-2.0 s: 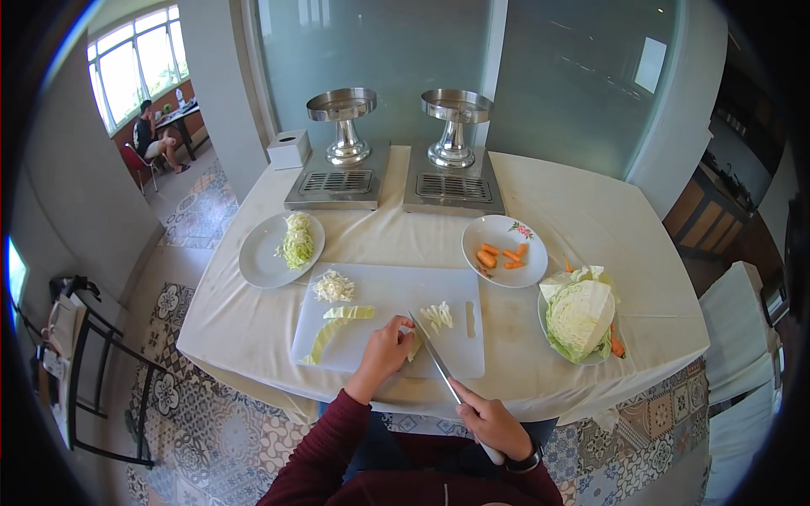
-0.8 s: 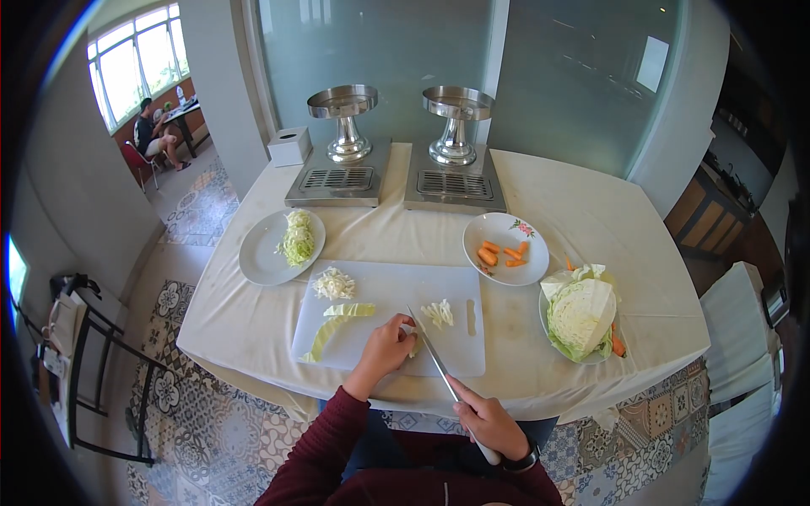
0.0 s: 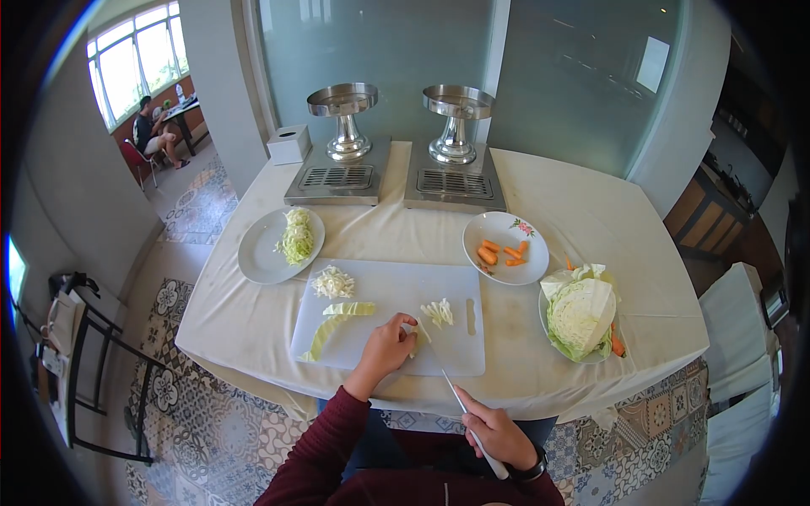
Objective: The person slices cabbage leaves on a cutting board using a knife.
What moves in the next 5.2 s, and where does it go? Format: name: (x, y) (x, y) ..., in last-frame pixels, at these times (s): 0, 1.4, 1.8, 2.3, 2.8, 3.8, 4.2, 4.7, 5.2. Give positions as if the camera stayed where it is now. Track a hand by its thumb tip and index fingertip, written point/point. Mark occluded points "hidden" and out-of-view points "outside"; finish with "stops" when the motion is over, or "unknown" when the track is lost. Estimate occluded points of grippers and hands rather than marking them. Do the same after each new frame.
kitchen knife with white handle: (456, 393) (450, 387) (459, 392) (465, 392) (462, 385) (449, 382) (457, 391) (457, 385) (448, 377)
right hand: (465, 418)/(456, 387) (455, 407)/(448, 379) (468, 417)/(459, 386) (475, 415)/(465, 384) (470, 408)/(463, 375) (457, 405)/(449, 376) (465, 414)/(455, 384) (464, 405)/(454, 376) (453, 398)/(443, 369)

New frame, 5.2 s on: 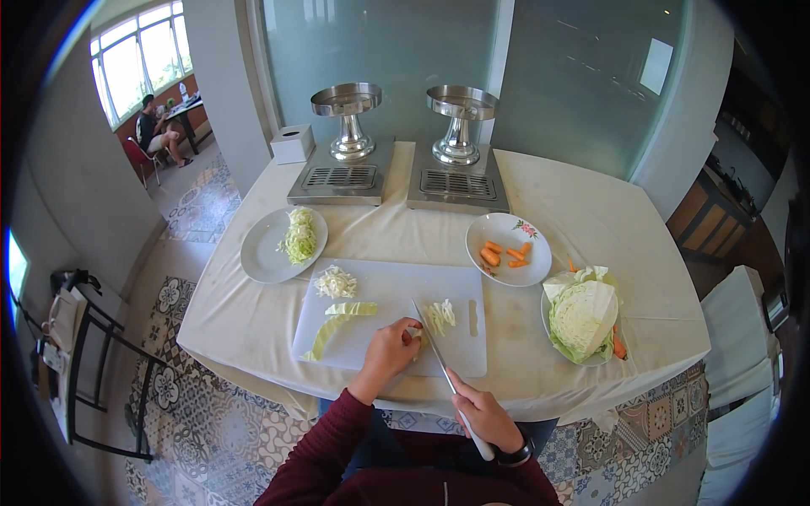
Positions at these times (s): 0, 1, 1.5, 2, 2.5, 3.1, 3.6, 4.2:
kitchen knife with white handle: (449, 378) (465, 394) (476, 398) (455, 387) (458, 390) (457, 384) (456, 390) (467, 393)
right hand: (454, 399)/(445, 370) (473, 415)/(464, 386) (482, 416)/(474, 387) (463, 409)/(455, 378) (466, 412)/(457, 381) (465, 403)/(455, 374) (464, 411)/(454, 381) (473, 412)/(467, 381)

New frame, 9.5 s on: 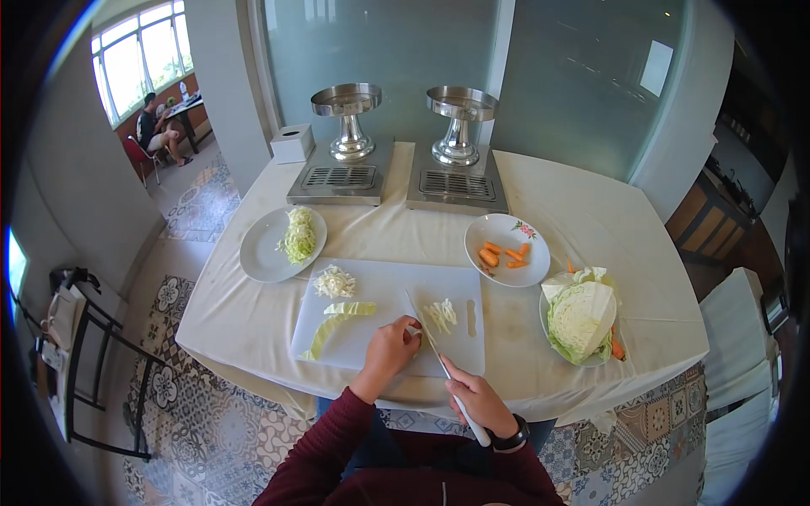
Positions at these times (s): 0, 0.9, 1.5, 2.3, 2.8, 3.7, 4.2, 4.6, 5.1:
kitchen knife with white handle: (444, 367) (461, 362) (460, 363) (490, 390) (491, 397) (476, 392) (484, 393) (477, 396) (466, 388)
small cabbage leaf piece: (416, 338) (422, 339) (420, 339) (416, 340) (416, 340) (419, 341) (422, 322) (423, 327) (425, 339)
left hand: (417, 338)/(417, 328) (419, 334)/(417, 327) (445, 332)/(446, 325) (438, 319)/(434, 312) (432, 303)/(435, 300) (402, 350)/(424, 340) (413, 332)/(424, 327) (415, 332)/(425, 329) (419, 351)/(426, 348)
right hand: (448, 384)/(441, 356) (464, 393)/(463, 357) (458, 395)/(455, 363) (490, 426)/(485, 394) (495, 429)/(488, 396) (477, 417)/(471, 386) (483, 418)/(479, 386) (481, 422)/(473, 392) (469, 416)/(464, 385)

